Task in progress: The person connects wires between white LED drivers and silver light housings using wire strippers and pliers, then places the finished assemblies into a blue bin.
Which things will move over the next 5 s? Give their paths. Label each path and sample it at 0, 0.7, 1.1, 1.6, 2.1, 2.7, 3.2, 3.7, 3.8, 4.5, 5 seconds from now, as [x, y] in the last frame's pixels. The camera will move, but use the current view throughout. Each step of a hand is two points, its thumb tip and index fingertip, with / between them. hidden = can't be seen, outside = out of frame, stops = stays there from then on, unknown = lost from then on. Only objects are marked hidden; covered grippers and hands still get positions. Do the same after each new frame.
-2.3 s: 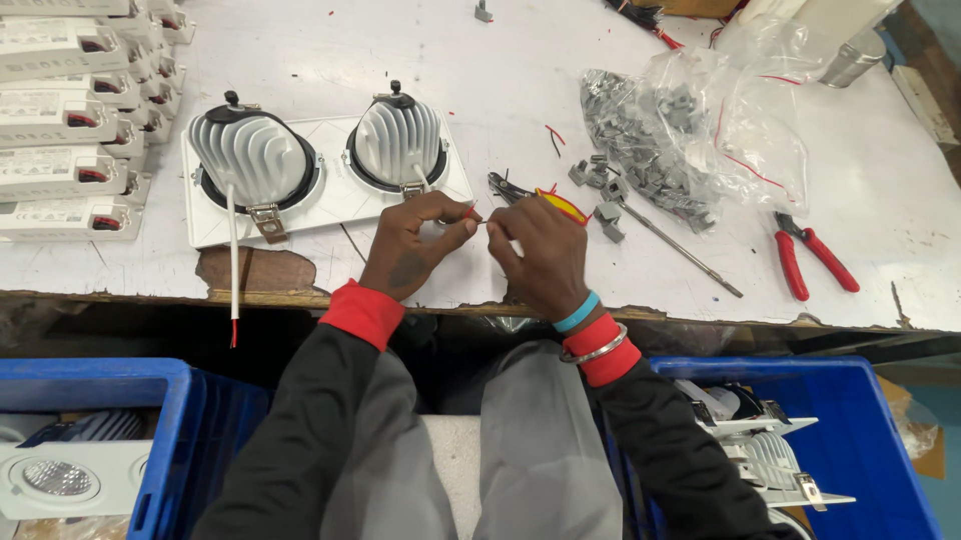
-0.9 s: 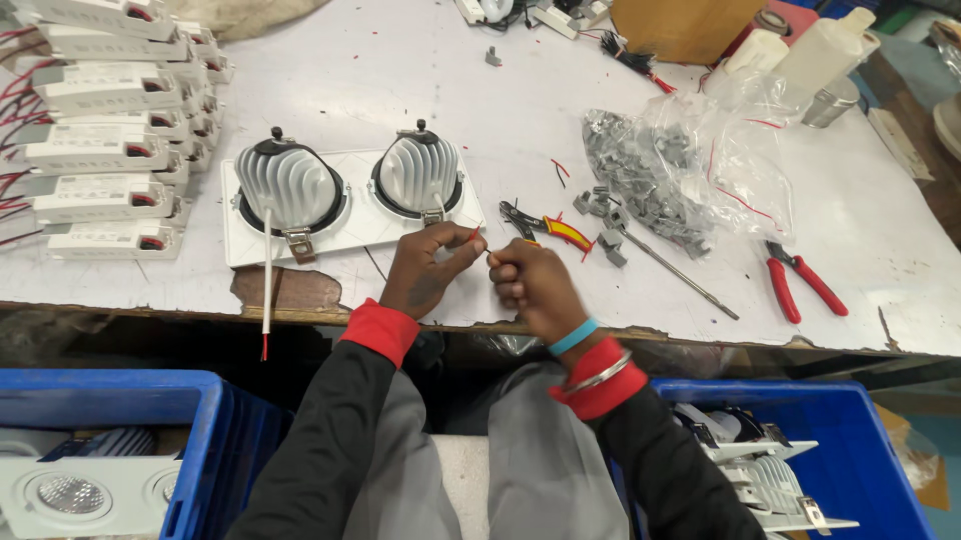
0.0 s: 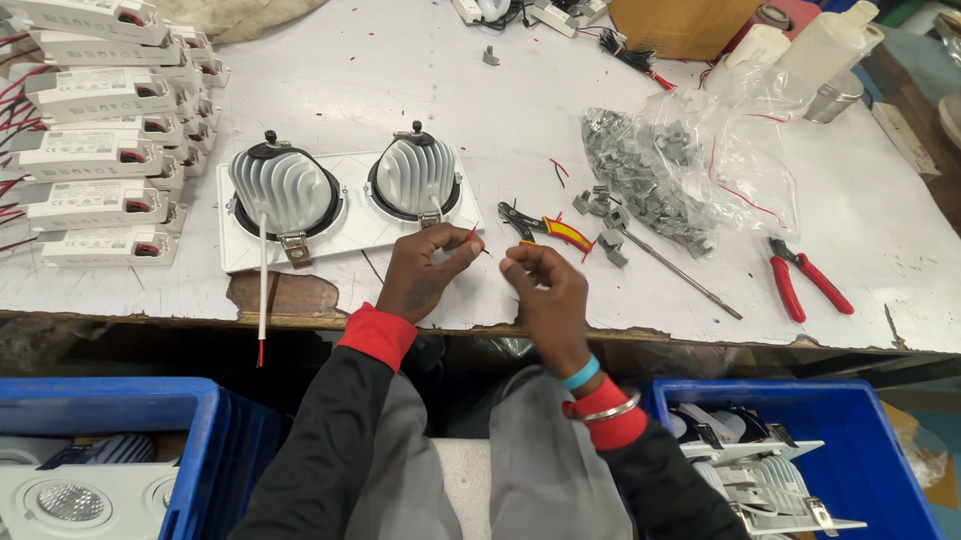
left hand: [476, 249]/[476, 246] [482, 259]/[481, 249] [479, 262]/[480, 259] [479, 264]/[476, 262] [476, 264]/[475, 263] [476, 264]/[477, 264] [476, 265]/[475, 263] [481, 261]/[479, 256] [483, 261]/[480, 253] [210, 374]/[240, 352] [225, 340]/[276, 317]
right hand: [510, 262]/[509, 261] [512, 274]/[505, 286] [500, 265]/[502, 250] [512, 270]/[511, 259] [496, 270]/[492, 270] [493, 267]/[488, 266] [493, 270]/[497, 263] [515, 253]/[511, 260] [511, 259]/[511, 261] [494, 270]/[499, 268] [490, 264]/[492, 263]

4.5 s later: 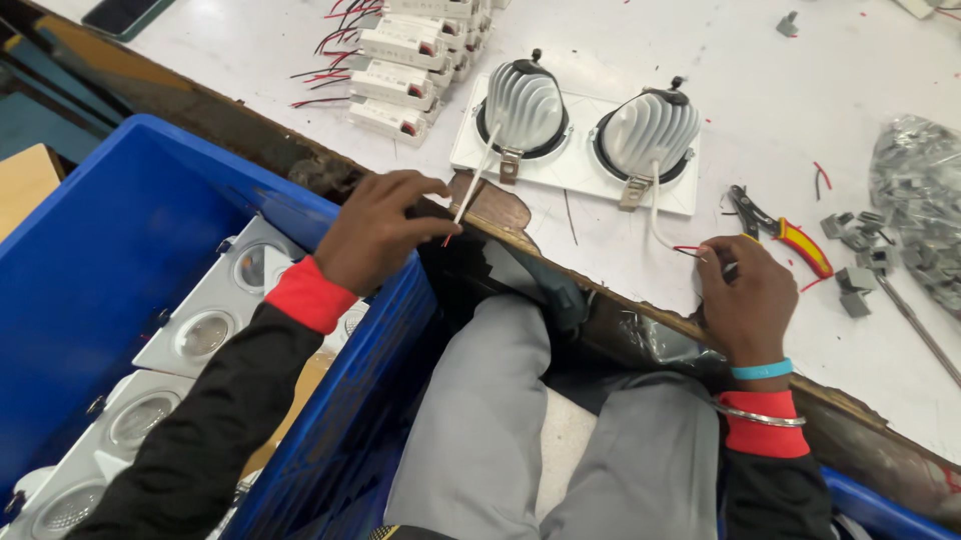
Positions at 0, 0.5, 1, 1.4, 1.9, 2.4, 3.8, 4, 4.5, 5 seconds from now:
white twin-lamp light housing with attached cables: [578, 138] [578, 138] [588, 134] [614, 149] [621, 124] [614, 108] stops
yellow and red wire stripper: [772, 229] [772, 229] [772, 229] [772, 229] [772, 222] [766, 208] [709, 240] [710, 238] [710, 244] [698, 247]
left hand: [425, 240]/[451, 231] [438, 221]/[481, 216] [462, 223]/[483, 220] [641, 238]/[645, 231] [672, 222]/[668, 218] [676, 214]/[678, 210] [667, 196]/[665, 199] [668, 195]/[665, 198] [670, 201]/[667, 203] [673, 232]/[610, 221]
right hand: [701, 249]/[706, 249] [699, 241]/[702, 242] [715, 245]/[715, 247] [707, 243]/[714, 240] [759, 245]/[793, 234] [774, 218]/[775, 231] [693, 246]/[708, 274] [691, 247]/[713, 275] [698, 248]/[713, 282] [708, 242]/[693, 269]

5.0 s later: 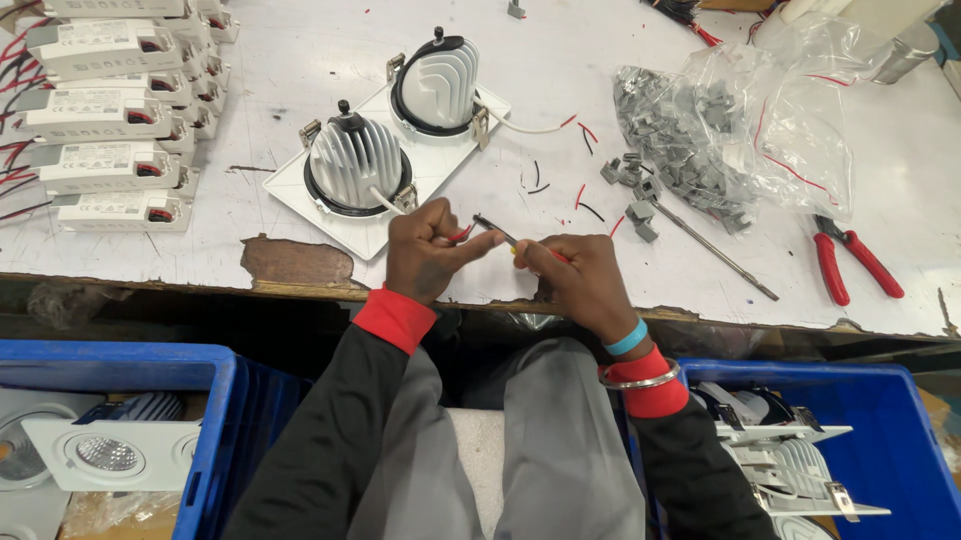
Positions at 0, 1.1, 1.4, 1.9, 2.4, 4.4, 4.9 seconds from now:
yellow and red wire stripper: [518, 246] [526, 234] [526, 232] [527, 230] [528, 235] [528, 216] [540, 208]
left hand: [493, 240]/[435, 249] [468, 209]/[467, 207] [470, 209]/[468, 204] [472, 210]/[470, 207] [476, 214]/[473, 216] unknown
right hand: [524, 244]/[521, 267] [511, 253]/[541, 265] [508, 252]/[542, 268] [510, 249]/[544, 262] [516, 249]/[536, 252] [519, 233]/[537, 242] [531, 228]/[556, 225]

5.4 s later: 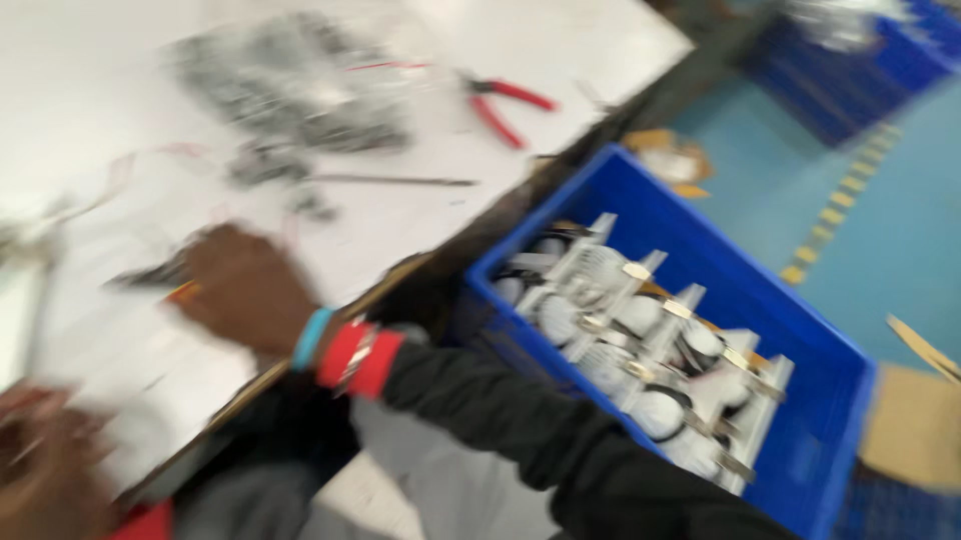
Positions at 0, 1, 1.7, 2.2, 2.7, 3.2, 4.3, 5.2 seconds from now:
yellow and red wire stripper: [173, 279] [76, 314] stops
right hand: [177, 304]/[198, 267] [83, 358]/[93, 381] [74, 374]/[87, 375] [65, 406]/[65, 387] [82, 395]/[102, 390] [104, 368]/[121, 385] [70, 414]/[55, 386] [94, 394]/[107, 388]

